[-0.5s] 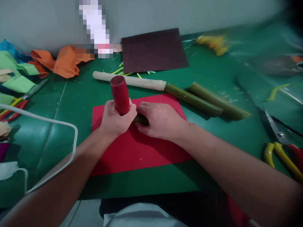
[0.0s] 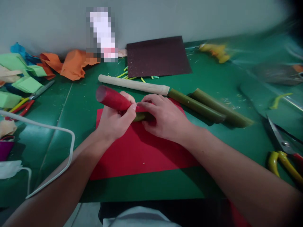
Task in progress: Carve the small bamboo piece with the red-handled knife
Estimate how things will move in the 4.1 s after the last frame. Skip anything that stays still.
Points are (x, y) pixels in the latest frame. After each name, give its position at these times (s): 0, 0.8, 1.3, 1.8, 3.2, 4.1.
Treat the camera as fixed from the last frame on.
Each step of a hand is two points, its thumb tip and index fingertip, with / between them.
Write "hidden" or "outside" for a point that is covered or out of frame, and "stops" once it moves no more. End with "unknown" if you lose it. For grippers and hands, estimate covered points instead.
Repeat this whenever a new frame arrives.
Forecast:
red-handled carving knife: (118, 102) (186, 105) (189, 99) (190, 99) (171, 94) (162, 88)
short green bamboo piece: (142, 117) (139, 98) (138, 99) (138, 99) (142, 117) (141, 116)
left hand: (134, 104)/(134, 107) (138, 121)/(141, 108) unknown
right hand: (145, 120)/(137, 107) (167, 100)/(164, 94) (174, 92)/(171, 88) (162, 93)/(171, 91) (140, 111)/(147, 108) (141, 101)/(144, 106)

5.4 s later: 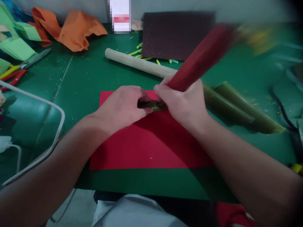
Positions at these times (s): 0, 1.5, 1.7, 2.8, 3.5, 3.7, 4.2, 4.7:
red-handled carving knife: (189, 71) (182, 73) (190, 73) (189, 75) (191, 75) (191, 74) (192, 78) (186, 81)

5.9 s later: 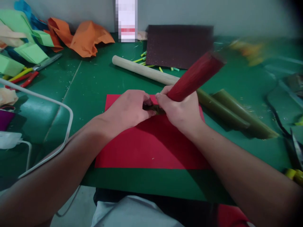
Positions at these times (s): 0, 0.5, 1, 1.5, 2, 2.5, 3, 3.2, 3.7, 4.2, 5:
red-handled carving knife: (187, 83) (186, 79) (182, 77) (186, 78) (188, 82) (187, 81) (197, 76) (192, 76) (184, 74) (123, 69) (124, 85)
short green bamboo piece: (155, 108) (156, 108) (156, 109) (156, 108) (156, 109) (155, 109) (159, 110) (161, 110) (161, 110) (161, 110) (159, 118)
left hand: (156, 111)/(151, 111) (154, 111)/(152, 107) (154, 112)/(152, 109) (154, 112)/(152, 109) (155, 111)/(153, 109) (154, 111)/(152, 110) (155, 107)/(156, 98) (159, 96)/(170, 81) (183, 87)/(177, 80) (123, 62)/(131, 72) (155, 88)/(147, 93)
right hand: (159, 96)/(166, 104) (159, 93)/(162, 100) (158, 95)/(163, 101) (159, 95)/(162, 102) (158, 96)/(166, 103) (158, 95)/(168, 102) (160, 90)/(171, 99) (161, 92)/(166, 96) (152, 99)/(152, 96) (173, 88)/(170, 90) (162, 121)/(162, 117)

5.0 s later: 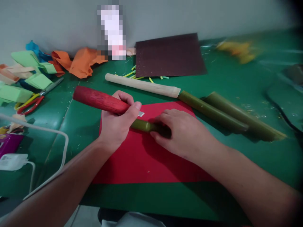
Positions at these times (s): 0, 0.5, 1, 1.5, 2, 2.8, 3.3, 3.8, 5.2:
red-handled carving knife: (109, 104) (118, 108) (120, 111) (128, 111) (125, 114) (129, 110) (130, 109) (130, 108) (132, 104)
short green bamboo piece: (151, 127) (155, 125) (154, 128) (155, 129) (154, 128) (155, 127) (156, 126) stops
left hand: (138, 102)/(132, 108) (141, 108)/(140, 116) (145, 112)/(143, 121) (151, 115)/(146, 122) (149, 114)/(146, 122) (150, 114)/(147, 122) (149, 114)/(146, 122) (149, 113)/(146, 120) (150, 112)/(145, 119)

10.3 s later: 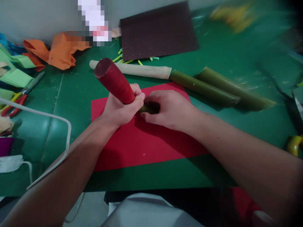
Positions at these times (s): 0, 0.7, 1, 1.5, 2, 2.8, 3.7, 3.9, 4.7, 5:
red-handled carving knife: (120, 87) (119, 88) (116, 87) (105, 92) (94, 96) (101, 99) (107, 98) (107, 97) (109, 93) (113, 93)
short green bamboo piece: (150, 108) (149, 108) (149, 108) (149, 108) (144, 99) (146, 113) (139, 121) (140, 124) (139, 118) (139, 118)
left hand: (142, 96)/(135, 105) (141, 95)/(135, 104) (140, 93)/(135, 103) (138, 86)/(134, 101) (119, 83)/(124, 93) (122, 91)/(125, 99) (131, 91)/(131, 105) (134, 91)/(131, 107) (136, 89)/(133, 105) (136, 92)/(135, 103)
right hand: (144, 113)/(149, 111) (145, 113)/(149, 112) (145, 113)/(147, 111) (145, 113)/(146, 109) (146, 109)/(144, 95) (141, 117)/(139, 96) (150, 111)/(138, 102) (151, 108)/(139, 103) (157, 106)/(145, 103) (156, 106)/(146, 103)

